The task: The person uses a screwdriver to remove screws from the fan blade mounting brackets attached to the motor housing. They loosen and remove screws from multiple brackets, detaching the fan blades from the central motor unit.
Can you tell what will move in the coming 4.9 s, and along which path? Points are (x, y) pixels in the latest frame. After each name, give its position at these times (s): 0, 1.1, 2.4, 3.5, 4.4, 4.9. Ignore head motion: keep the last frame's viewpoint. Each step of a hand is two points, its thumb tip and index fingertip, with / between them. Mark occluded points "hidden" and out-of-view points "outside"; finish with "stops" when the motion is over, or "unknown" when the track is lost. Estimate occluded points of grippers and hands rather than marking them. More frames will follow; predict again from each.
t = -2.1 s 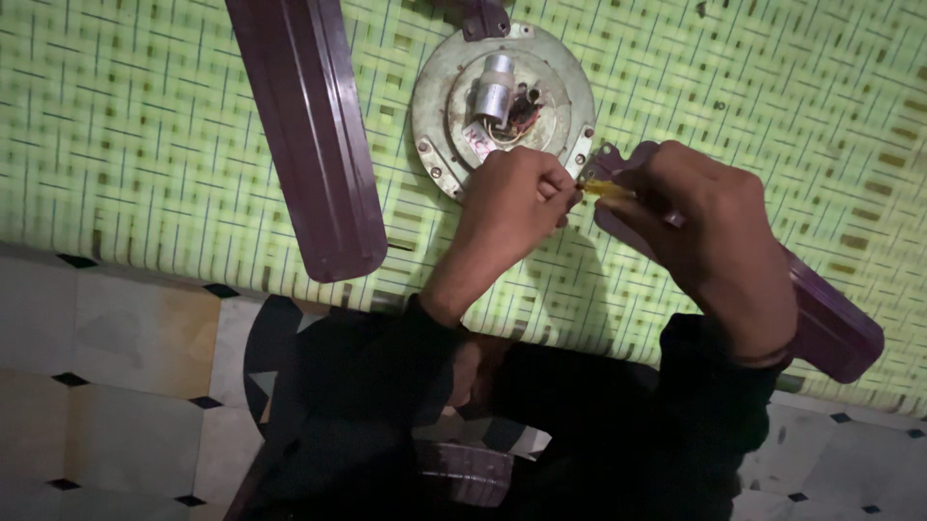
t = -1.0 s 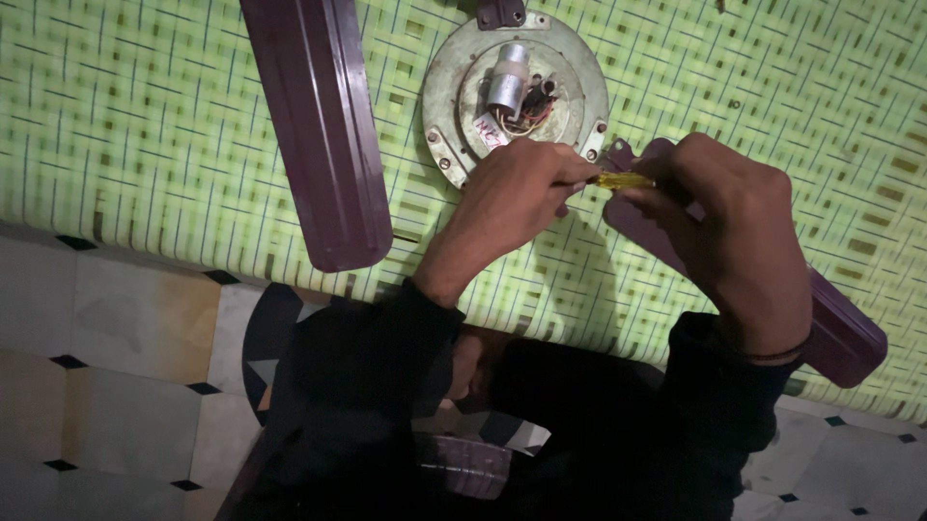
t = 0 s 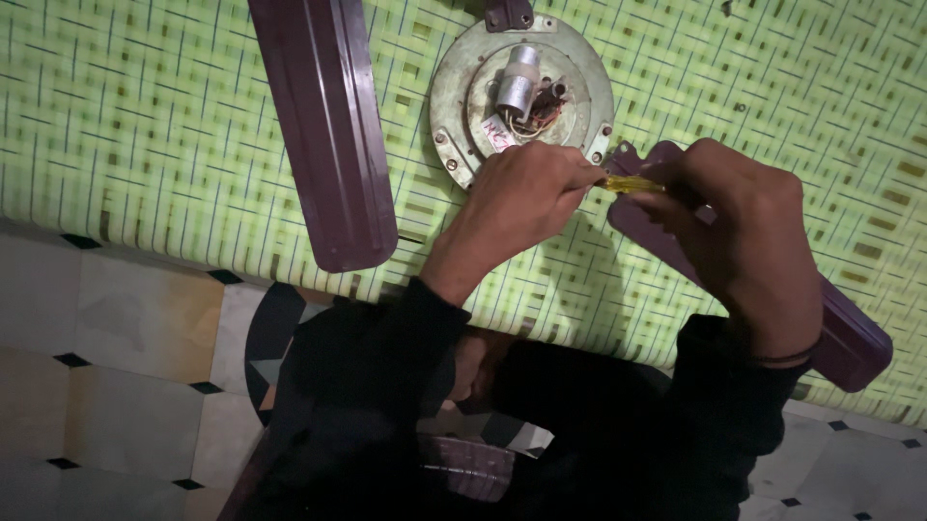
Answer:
left hand: (584, 188)/(596, 182) (585, 204)/(620, 167) (583, 176)/(608, 167) (591, 182)/(610, 165) (582, 174)/(603, 162) (587, 181)/(601, 158)
right hand: (632, 200)/(657, 179) (617, 182)/(665, 190) (625, 176)/(674, 206) (646, 205)/(669, 184) (643, 168)/(656, 160) (638, 194)/(648, 166)

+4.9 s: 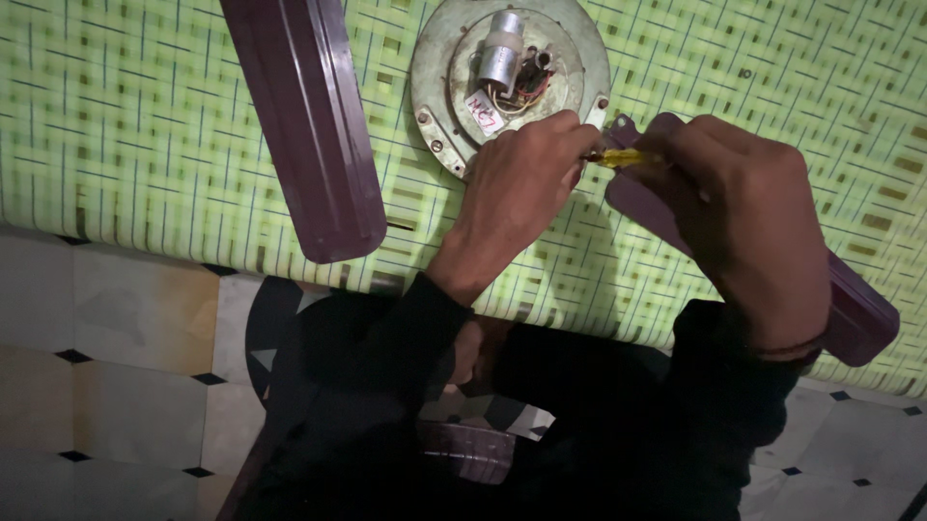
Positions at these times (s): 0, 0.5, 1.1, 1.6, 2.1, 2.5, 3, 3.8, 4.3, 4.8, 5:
yellow-handled screwdriver: (626, 158) (632, 155) (642, 145) (635, 152) (633, 150) (631, 153) (669, 138) (695, 116) (855, 79) (859, 85) (872, 84)
round metal fan motor housing: (510, 84) (510, 84) (510, 84) (510, 84) (510, 84) (510, 84) (510, 88) (496, 84) (490, 86) (487, 85) (484, 79)
maroon fan blade: hidden hidden hidden hidden hidden hidden hidden outside (616, 6) (697, 26) (732, 38)
left hand: (578, 159)/(592, 134) (574, 156)/(595, 137) (574, 153)/(584, 145) (579, 156)/(597, 133) (578, 159)/(593, 134) (578, 159)/(595, 134) (571, 169)/(602, 122) (521, 187)/(545, 184) (493, 178)/(501, 189) (467, 168)/(484, 175) (457, 151)/(461, 161)
right hand: (630, 170)/(640, 140) (614, 158)/(654, 157) (617, 153)/(640, 124) (626, 168)/(644, 138) (617, 169)/(641, 140) (620, 172)/(642, 140) (659, 138)/(685, 123) (715, 112)/(724, 120) (896, 117)/(871, 103) (903, 125)/(855, 125) (909, 139)/(865, 125)

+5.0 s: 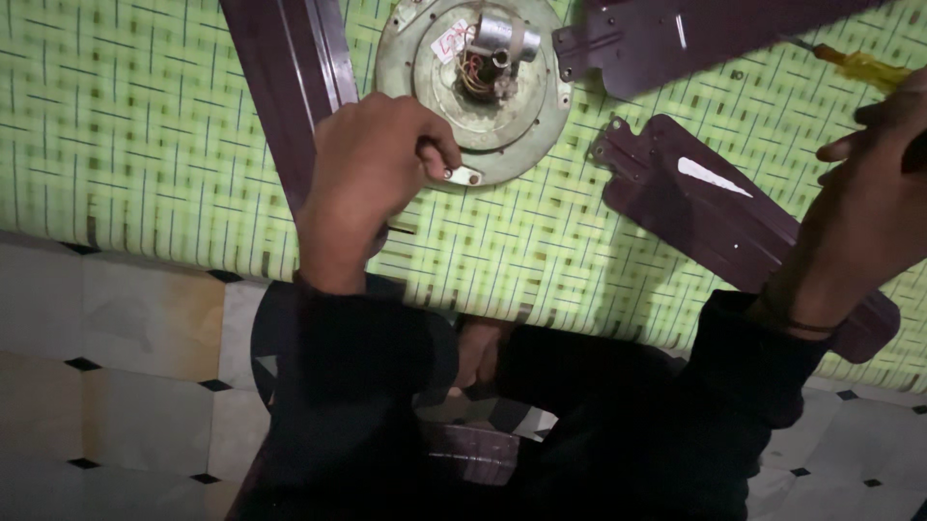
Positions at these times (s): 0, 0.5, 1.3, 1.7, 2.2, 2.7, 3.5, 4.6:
yellow-handled screwdriver: (866, 69) (848, 73) (628, 109) (623, 112) (610, 113) (595, 126) (608, 137) (619, 131)
round metal fan motor housing: (474, 80) (474, 72) (475, 63) (481, 58) (478, 58) (473, 61) (469, 75) (484, 75)
maroon fan blade: (717, 29) (760, 88) (751, 258) (752, 256) (717, 270) (649, 285) (649, 290) (648, 275)
left hand: (448, 150)/(452, 160) (396, 115)/(430, 119) (388, 64)/(382, 29) (399, 58)/(400, 7) (498, 71)/(501, 12) (493, 62)/(497, 13) (527, 65)/(501, 23) (546, 143)/(544, 144)
right hand: (906, 125)/(862, 112) (873, 121)/(868, 97) (672, 102)/(674, 105) (662, 110)/(664, 126) (650, 102)/(657, 115) (621, 111)/(642, 133) (638, 131)/(653, 135) (637, 115)/(653, 138)

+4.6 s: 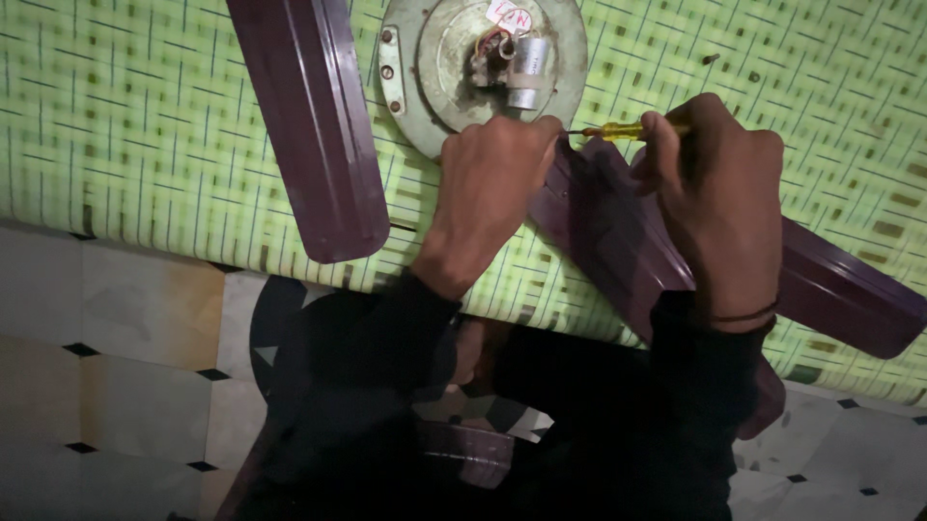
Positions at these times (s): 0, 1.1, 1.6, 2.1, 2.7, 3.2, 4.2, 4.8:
left hand: (550, 142)/(547, 143) (552, 157)/(560, 128) stops
right hand: (644, 115)/(659, 140) (595, 137)/(629, 141) (601, 136)/(637, 141) (595, 141)/(626, 142) (595, 136)/(634, 129) (598, 137)/(642, 138) (599, 135)/(625, 124) (589, 138)/(634, 141)

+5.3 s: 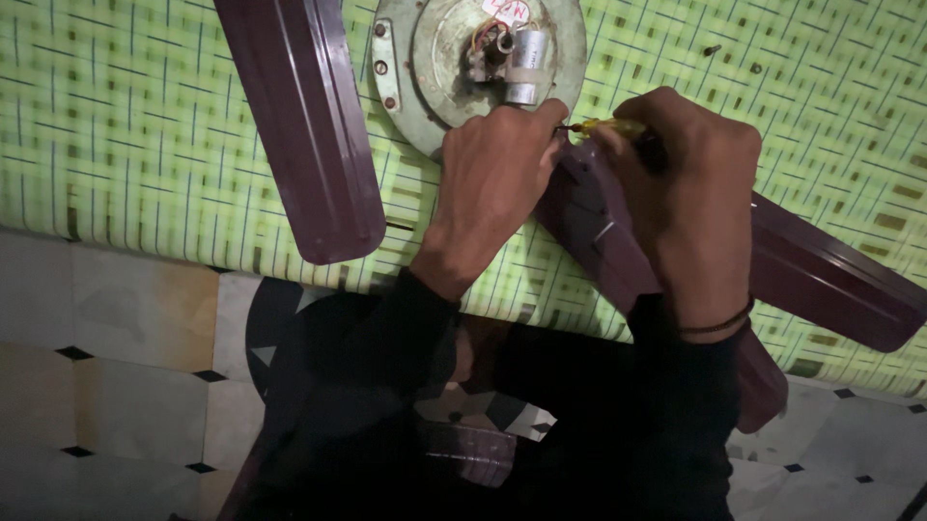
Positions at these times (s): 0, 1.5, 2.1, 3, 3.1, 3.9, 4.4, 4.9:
left hand: (554, 146)/(552, 117) (563, 137)/(561, 120) (553, 137)/(559, 113) (556, 130)/(566, 132) (559, 129)/(560, 131) (564, 142)/(561, 117) (560, 140)/(564, 113) (557, 139)/(562, 120)
right hand: (592, 132)/(619, 125) (630, 134)/(618, 117) (592, 146)/(606, 138) (593, 126)/(609, 120) (598, 132)/(611, 125) (620, 135)/(615, 117) (614, 150)/(608, 136) (600, 141)/(585, 141)

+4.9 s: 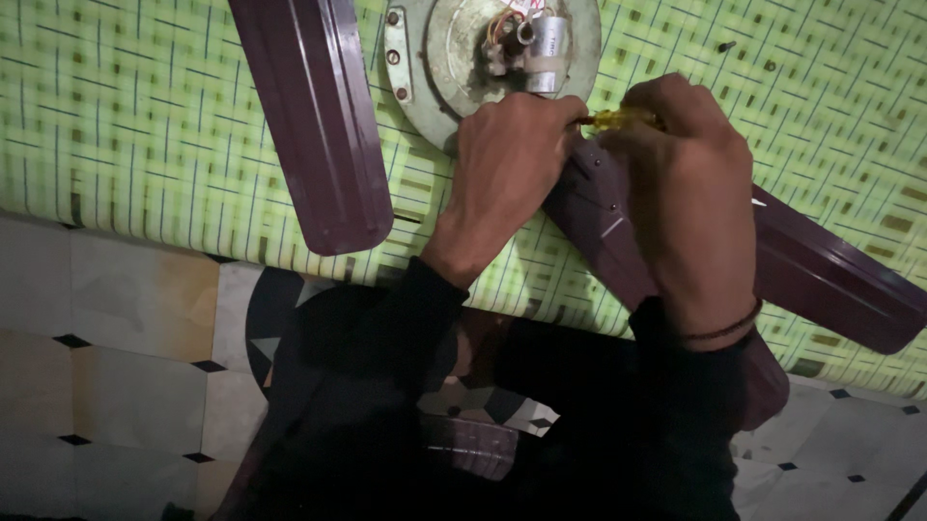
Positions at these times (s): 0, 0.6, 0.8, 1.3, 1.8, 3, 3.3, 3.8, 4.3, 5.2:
yellow-handled screwdriver: (620, 120) (637, 114) (627, 121) (616, 125) (615, 123) (620, 115) (611, 112) (612, 110) (597, 118) (602, 121)
left hand: (569, 130)/(574, 111) (575, 125)/(580, 115) (574, 128)/(578, 113) (572, 129)/(576, 117) (573, 130)/(573, 110) (562, 128)/(570, 104) (568, 125)/(572, 113) (564, 118)/(567, 111) (561, 122)/(553, 130) (565, 120)/(556, 116)
right hand: (618, 133)/(602, 133) (624, 118)/(672, 86) (626, 126)/(649, 122) (618, 144)/(620, 109) (637, 137)/(619, 100) (630, 129)/(632, 97) (619, 130)/(632, 89) (597, 113)/(606, 83) (592, 144)/(591, 74) (603, 126)/(613, 117)

